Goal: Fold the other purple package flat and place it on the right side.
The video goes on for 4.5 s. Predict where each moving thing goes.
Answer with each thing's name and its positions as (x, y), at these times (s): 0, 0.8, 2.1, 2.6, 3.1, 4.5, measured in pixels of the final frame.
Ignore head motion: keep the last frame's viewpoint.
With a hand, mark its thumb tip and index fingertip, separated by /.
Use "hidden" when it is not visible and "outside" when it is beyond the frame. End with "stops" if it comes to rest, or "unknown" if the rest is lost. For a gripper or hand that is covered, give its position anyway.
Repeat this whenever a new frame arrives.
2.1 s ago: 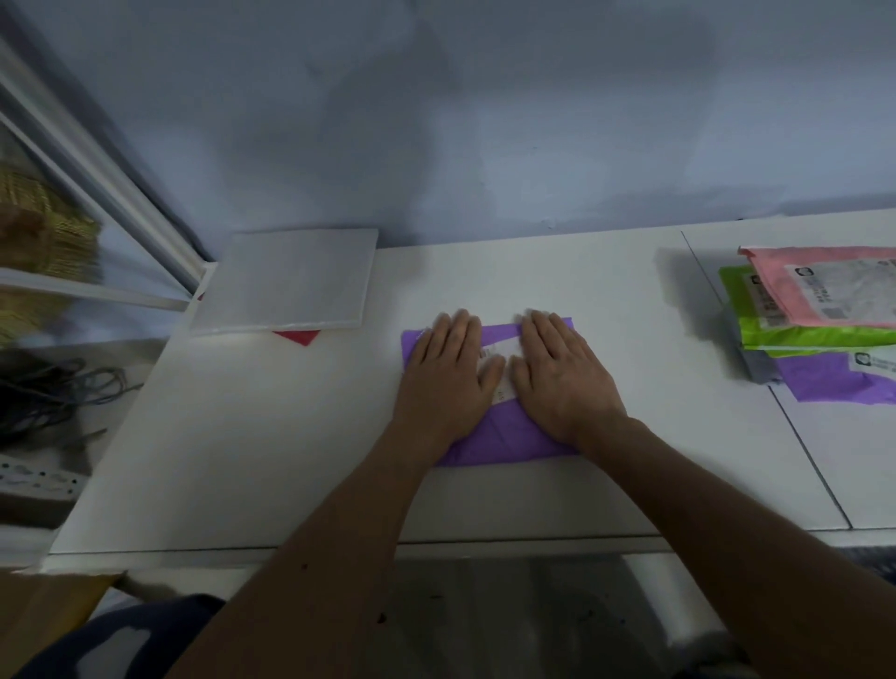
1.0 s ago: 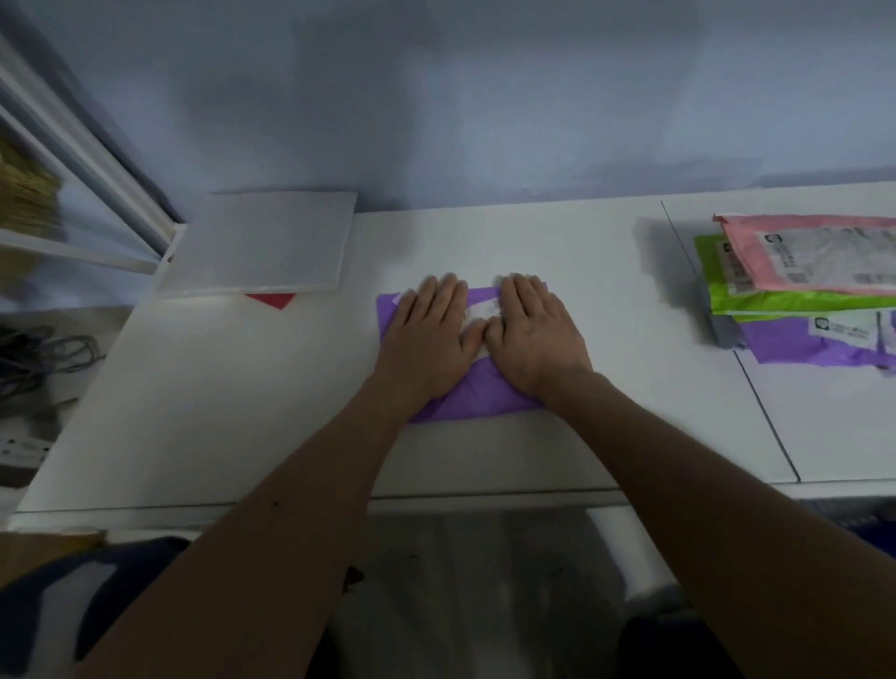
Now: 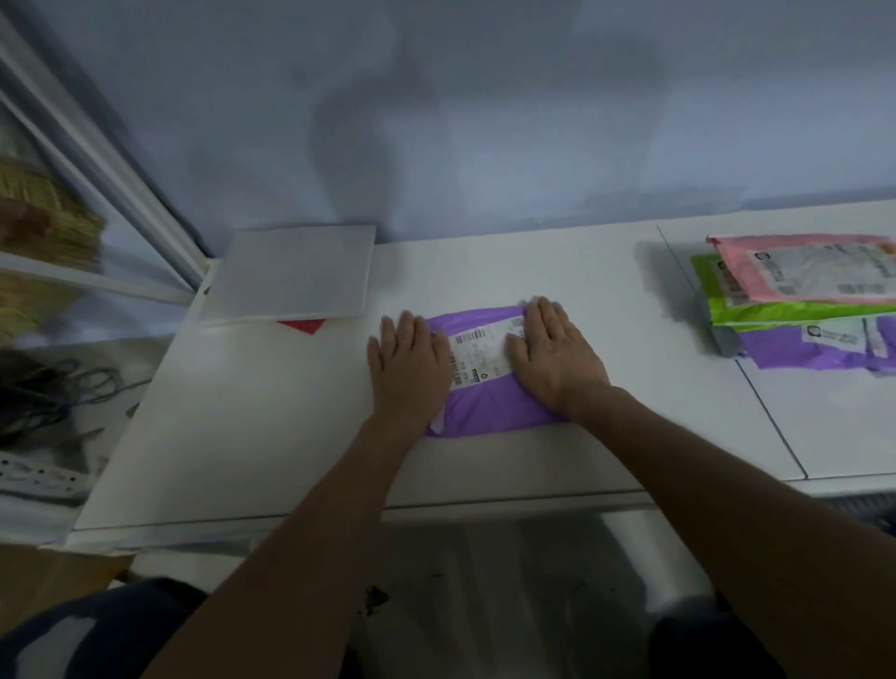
left hand: (441, 335)/(418, 318) (476, 379)/(461, 354) (523, 327)/(517, 299) (461, 348)/(442, 325) (457, 356)/(444, 316) (455, 355)/(440, 319)
right hand: (514, 334)/(534, 301) (520, 353)/(539, 316) (493, 359)/(514, 305) (505, 346)/(521, 307) (458, 344)/(471, 321) (452, 363)/(460, 329)

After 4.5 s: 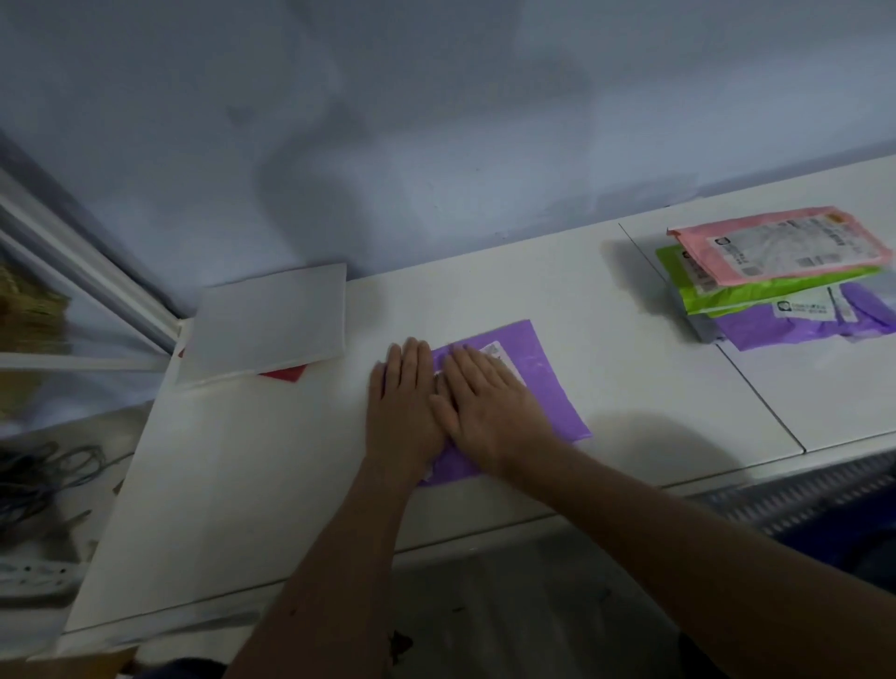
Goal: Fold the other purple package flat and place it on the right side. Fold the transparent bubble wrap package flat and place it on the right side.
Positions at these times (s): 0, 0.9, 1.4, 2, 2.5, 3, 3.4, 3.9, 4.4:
purple mailer with white label: (482, 400) (481, 398) (471, 402) (468, 409) (480, 389) (577, 368) stops
left hand: (441, 382)/(422, 347) (495, 368)/(476, 339) (412, 382)/(385, 358) (401, 414)/(398, 416) (410, 396)/(412, 392) (493, 377)/(497, 372) (494, 369)/(496, 368) (393, 368)/(393, 372) (285, 379)/(289, 388)
right hand: (438, 393)/(443, 355) (509, 372)/(517, 331) (500, 366)/(518, 333) (505, 380)/(513, 373) (522, 358)/(524, 358) (606, 345)/(610, 346) (614, 332)/(631, 336) (503, 315)/(507, 323) (349, 341)/(358, 343)

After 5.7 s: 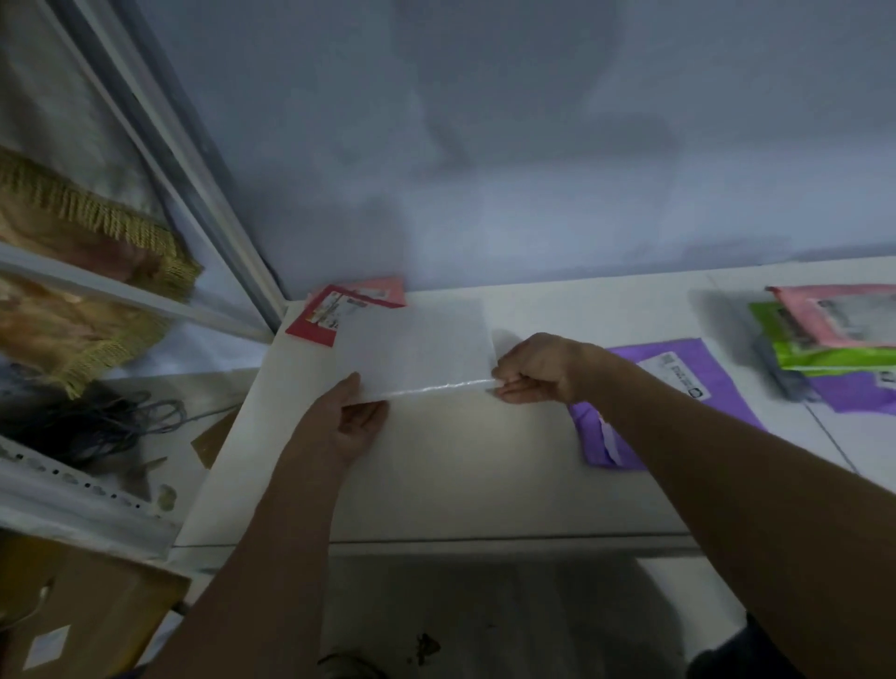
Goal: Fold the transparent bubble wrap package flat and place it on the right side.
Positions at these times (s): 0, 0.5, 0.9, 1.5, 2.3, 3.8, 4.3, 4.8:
translucent bubble wrap package: (416, 349) (458, 397) (480, 413) (476, 417) (482, 420) (475, 425) stops
left hand: (370, 376)/(368, 379) (391, 425)/(389, 425) (411, 458)/(399, 457) (436, 400)/(418, 370) (461, 384)/(456, 375) (438, 420)/(416, 388) (420, 423)/(397, 387) (419, 423)/(396, 391)
right hand: (492, 378)/(494, 377) (553, 449)/(550, 444) (561, 407)/(581, 437) (467, 435)/(478, 393) (456, 399)/(456, 357) (497, 386)/(507, 347) (430, 419)/(436, 379) (491, 409)/(503, 365)

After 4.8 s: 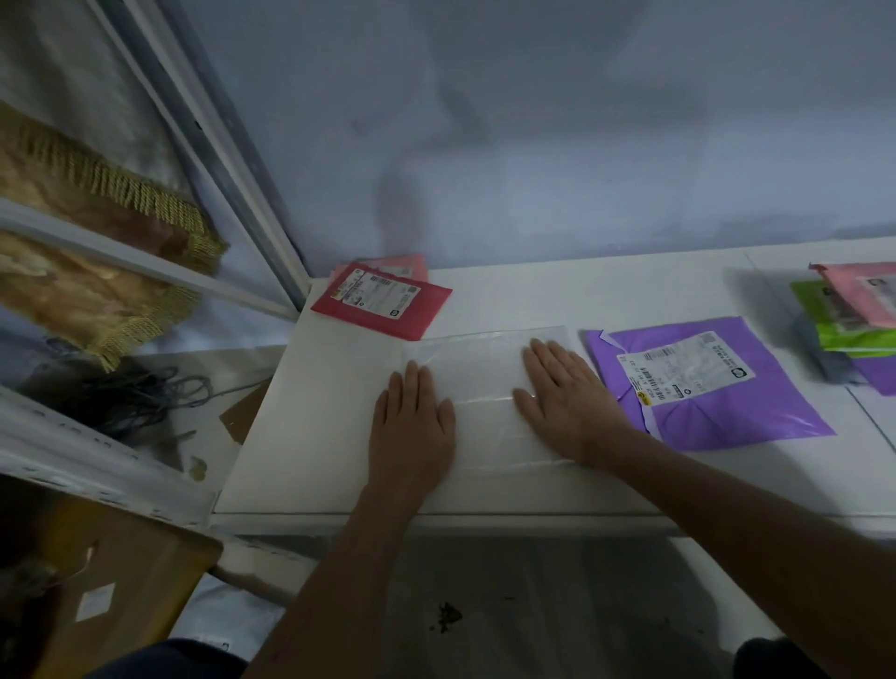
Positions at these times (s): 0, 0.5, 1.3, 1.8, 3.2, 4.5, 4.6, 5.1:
translucent bubble wrap package: (496, 399) (481, 417) (445, 321) (481, 381) (473, 427) (487, 426) (485, 425) (477, 426)
left hand: (445, 400)/(421, 368) (402, 399)/(402, 379) (353, 317)/(344, 309) (357, 345)/(368, 352) (417, 392)/(394, 362) (495, 408)/(480, 369) (455, 411)/(439, 373) (436, 436)/(409, 381)
right hand: (518, 386)/(529, 344) (558, 364)/(565, 341) (583, 256)/(547, 283) (537, 340)/(545, 311) (473, 373)/(490, 334) (510, 368)/(521, 331) (509, 369)/(521, 332) (415, 438)/(419, 391)

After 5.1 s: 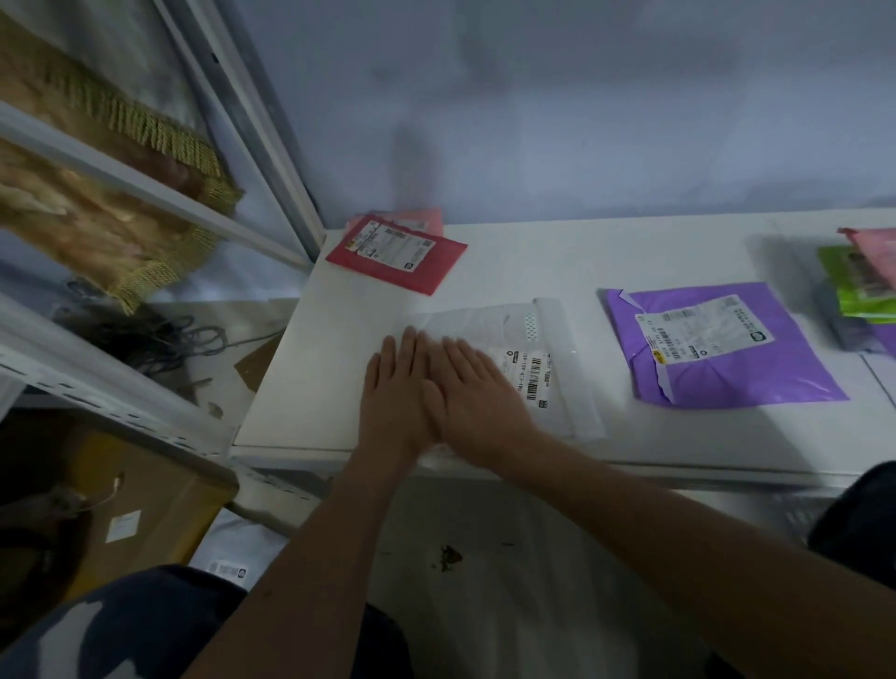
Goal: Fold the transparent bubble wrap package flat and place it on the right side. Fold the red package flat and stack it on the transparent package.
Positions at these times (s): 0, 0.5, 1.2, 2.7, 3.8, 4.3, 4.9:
translucent bubble wrap package: (487, 375) (490, 377) (482, 384) (704, 346) (716, 342) stops
red mailer with white label: (396, 252) (396, 252) (396, 252) (396, 252) (396, 252) (394, 246) (413, 267)
left hand: (447, 385)/(422, 332) (436, 366)/(421, 332) (404, 373)/(399, 375) (622, 321)/(622, 314) (401, 287)/(408, 292) (403, 286)/(411, 293) (391, 307)/(399, 307)
right hand: (427, 382)/(431, 341) (531, 366)/(539, 322) (559, 349)/(566, 343) (799, 317)/(791, 290) (463, 277)/(459, 282) (447, 264)/(443, 265) (449, 318)/(454, 285)

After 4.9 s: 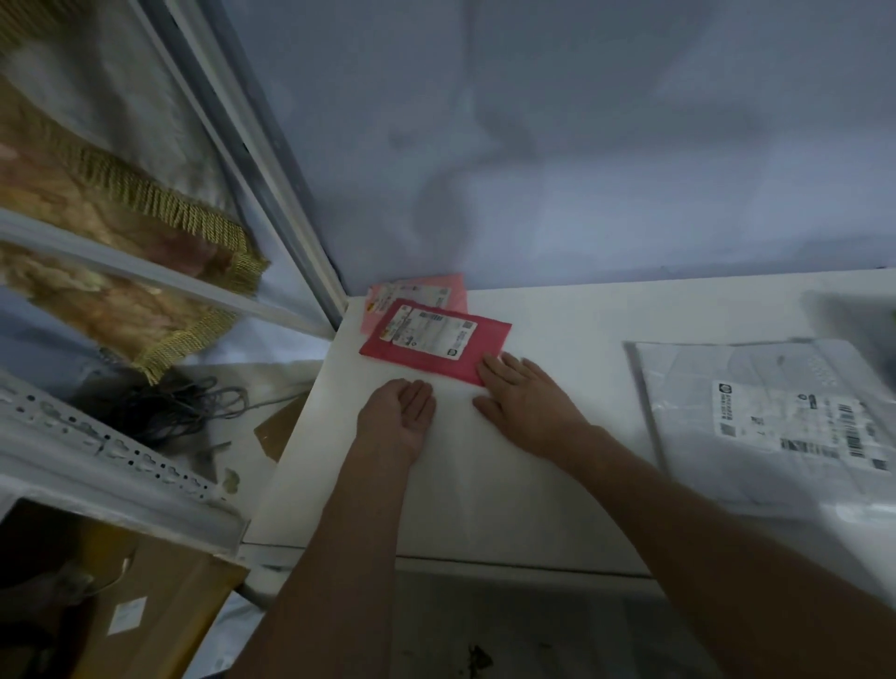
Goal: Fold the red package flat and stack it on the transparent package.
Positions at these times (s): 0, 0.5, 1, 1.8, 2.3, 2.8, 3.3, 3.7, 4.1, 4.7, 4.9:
red mailer with white label: (435, 340) (481, 377) (502, 375) (534, 459) (517, 454) stops
left hand: (412, 383)/(421, 381) (401, 386)/(395, 393) (453, 394)/(448, 401) (504, 415)/(487, 419) (545, 459)/(517, 395) (571, 419)/(551, 384) (516, 437)/(488, 400) (486, 445)/(459, 399) (486, 445)/(458, 398) (590, 423)/(561, 380) (600, 430)/(578, 386)
right hand: (474, 395)/(478, 357) (550, 376)/(557, 401) (558, 367)/(562, 358) (547, 416)/(570, 367) (525, 419)/(530, 399) (525, 454)/(538, 391) (523, 427)/(527, 386) (488, 429)/(496, 378) (488, 442)/(494, 396) (541, 446)/(551, 383) (544, 451)/(552, 385)

